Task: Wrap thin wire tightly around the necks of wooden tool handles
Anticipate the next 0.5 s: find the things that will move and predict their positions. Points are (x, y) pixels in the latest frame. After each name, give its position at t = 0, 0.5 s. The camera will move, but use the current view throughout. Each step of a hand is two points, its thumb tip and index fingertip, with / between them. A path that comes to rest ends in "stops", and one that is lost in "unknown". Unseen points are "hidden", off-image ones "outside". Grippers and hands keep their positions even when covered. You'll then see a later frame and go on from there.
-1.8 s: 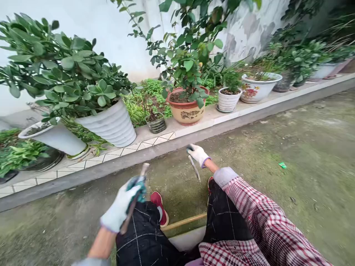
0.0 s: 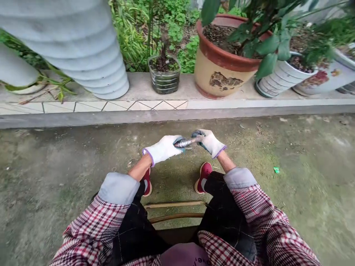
wooden stick wound with thin wire: (180, 143) (164, 146)
left hand: (183, 150)/(183, 145) (164, 147)/(165, 148)
right hand: (194, 137)/(192, 139) (180, 152)/(178, 155)

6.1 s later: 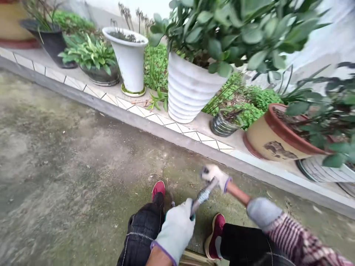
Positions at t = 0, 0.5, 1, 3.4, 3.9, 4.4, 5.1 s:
wooden stick wound with thin wire: (200, 201) (208, 191) (208, 168) hidden hidden (228, 183) (217, 199)
short wooden stick tied with wire: hidden hidden (215, 194) (234, 224) hidden hidden (227, 214)
left hand: (191, 220)/(192, 214) (205, 204)/(206, 201) (208, 178)/(208, 175) unknown

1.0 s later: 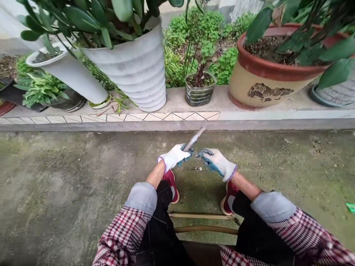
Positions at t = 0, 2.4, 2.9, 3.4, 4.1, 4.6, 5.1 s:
wooden stick wound with thin wire: (189, 146) hidden hidden (209, 153) (207, 170) (195, 151) (205, 164)
short wooden stick tied with wire: (196, 168) (226, 187) hidden hidden (218, 180) (214, 179) (219, 178)
right hand: (197, 154)/(198, 159) (220, 163)/(214, 170) unknown

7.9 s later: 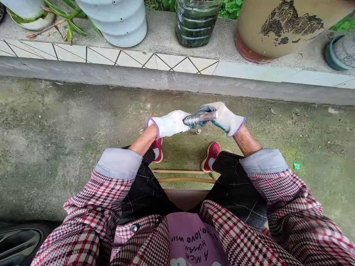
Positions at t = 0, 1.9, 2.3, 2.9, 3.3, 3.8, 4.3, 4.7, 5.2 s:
wooden stick wound with thin wire: (190, 120) (192, 130) (189, 126) (182, 127) (185, 109) (183, 127) (181, 106) (184, 126) (182, 128)
short wooden stick tied with wire: (197, 132) (215, 142) (209, 143) (200, 144) (203, 138) (195, 134) (188, 129) (190, 139) (188, 135)
left hand: (190, 129)/(190, 129) (188, 133)/(188, 134) (188, 131)/(187, 132) (179, 128)/(180, 129) (185, 117)/(188, 116) (179, 128)/(179, 128) (183, 112)/(183, 112) (181, 127)/(181, 128) (177, 131)/(177, 132)
right hand: (198, 117)/(198, 119) (204, 122)/(203, 125) (200, 119)/(200, 122) (199, 124)/(199, 128) (197, 118)/(195, 121) (198, 124)/(198, 128) (194, 120)/(193, 123) (197, 127)/(198, 132) (200, 120)/(199, 124)

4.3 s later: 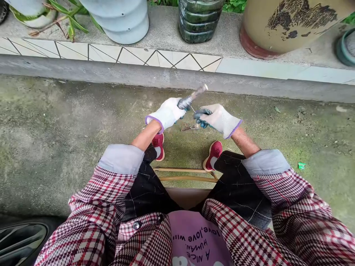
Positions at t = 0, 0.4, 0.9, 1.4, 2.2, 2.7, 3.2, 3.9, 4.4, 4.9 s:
wooden stick wound with thin wire: (183, 103) (186, 125) (184, 126) (186, 125) (188, 121) (183, 110) (190, 116) (189, 128) (181, 105) (192, 122)
short wooden stick tied with wire: (190, 128) (193, 138) (190, 133) (192, 128) (194, 133) (196, 136) (196, 130) (192, 129) (189, 128) (192, 130)
left hand: (185, 110)/(186, 110) (183, 125)/(184, 126) (179, 129)/(179, 130) unknown
right hand: (196, 118)/(196, 121) (200, 125)/(201, 130) (203, 119)/(201, 122) (197, 121)/(196, 126) unknown

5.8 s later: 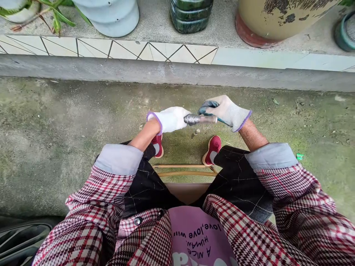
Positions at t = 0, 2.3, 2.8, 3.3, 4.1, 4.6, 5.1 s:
wooden stick wound with thin wire: (190, 119) (185, 102) (181, 114) (187, 109) (190, 117) (183, 111) (189, 111)
short wooden stick tied with wire: (196, 132) hidden (203, 144) hidden hidden (190, 133) (202, 133)
left hand: (186, 125)/(187, 126) (184, 112)/(189, 110) (177, 115)/(179, 116) (184, 117)/(186, 116) (186, 124)/(188, 124) (178, 114)/(180, 114) (186, 119)/(188, 118)
right hand: (201, 113)/(203, 116) (195, 111)/(197, 114) (197, 121)/(195, 125) (196, 110)/(196, 114) (199, 113)/(199, 117) (196, 121)/(194, 125) (198, 110)/(199, 114)

